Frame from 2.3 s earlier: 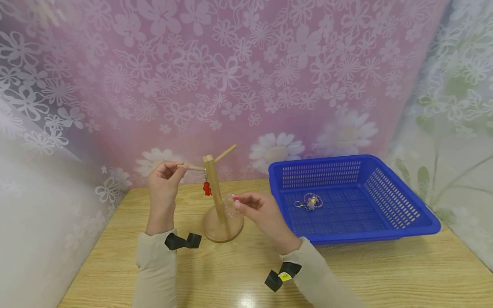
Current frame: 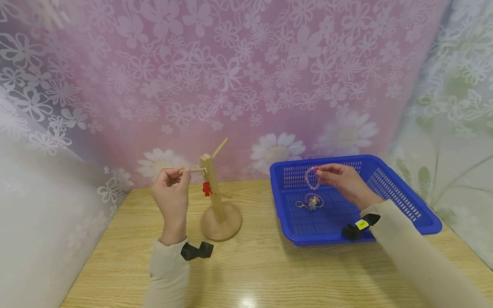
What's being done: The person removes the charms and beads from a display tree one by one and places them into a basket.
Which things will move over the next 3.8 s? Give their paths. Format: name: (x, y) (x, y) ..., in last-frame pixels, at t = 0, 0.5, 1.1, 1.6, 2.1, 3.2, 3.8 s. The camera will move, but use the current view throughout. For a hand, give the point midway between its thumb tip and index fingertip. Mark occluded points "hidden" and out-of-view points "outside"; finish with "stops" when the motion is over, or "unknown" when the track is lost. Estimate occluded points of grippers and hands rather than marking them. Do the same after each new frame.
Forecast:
pink bead bracelet: (313, 178) (317, 177) (320, 182) (320, 186) (320, 187) (321, 196) (326, 207)
left hand: (192, 169) (199, 173) (202, 166) (208, 168) (208, 169) (197, 185) (199, 188)
right hand: (321, 172) (325, 169) (327, 174) (326, 176) (325, 179) (324, 185) (319, 176)

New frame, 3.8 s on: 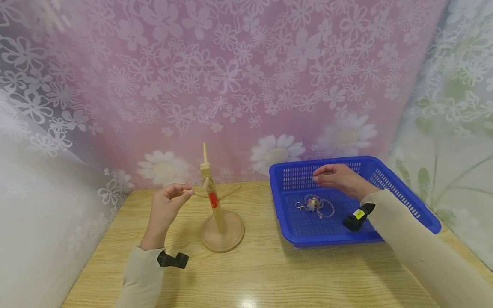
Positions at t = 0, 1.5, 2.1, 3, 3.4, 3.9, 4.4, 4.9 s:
right hand: (318, 177) (246, 214) (233, 207) (223, 204) stops

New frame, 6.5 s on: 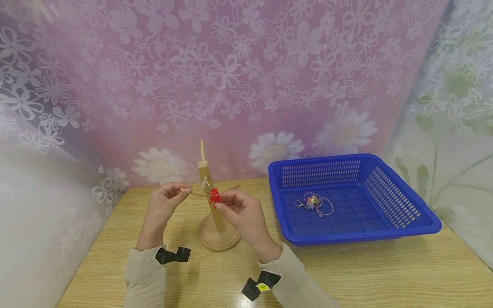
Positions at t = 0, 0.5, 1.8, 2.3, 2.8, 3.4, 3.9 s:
red bear keychain: (215, 195) (215, 193) (266, 187) (290, 185) (314, 183) (330, 167) (330, 164)
right hand: (221, 201) (222, 199) (272, 192) (295, 190) (319, 187) (335, 173) (336, 169)

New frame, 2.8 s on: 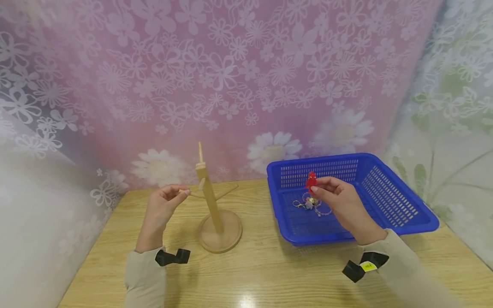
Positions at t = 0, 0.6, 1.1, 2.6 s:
red bear keychain: (311, 181) (327, 166) (327, 162) (318, 189)
right hand: (317, 186) (333, 171) (333, 168) (326, 179)

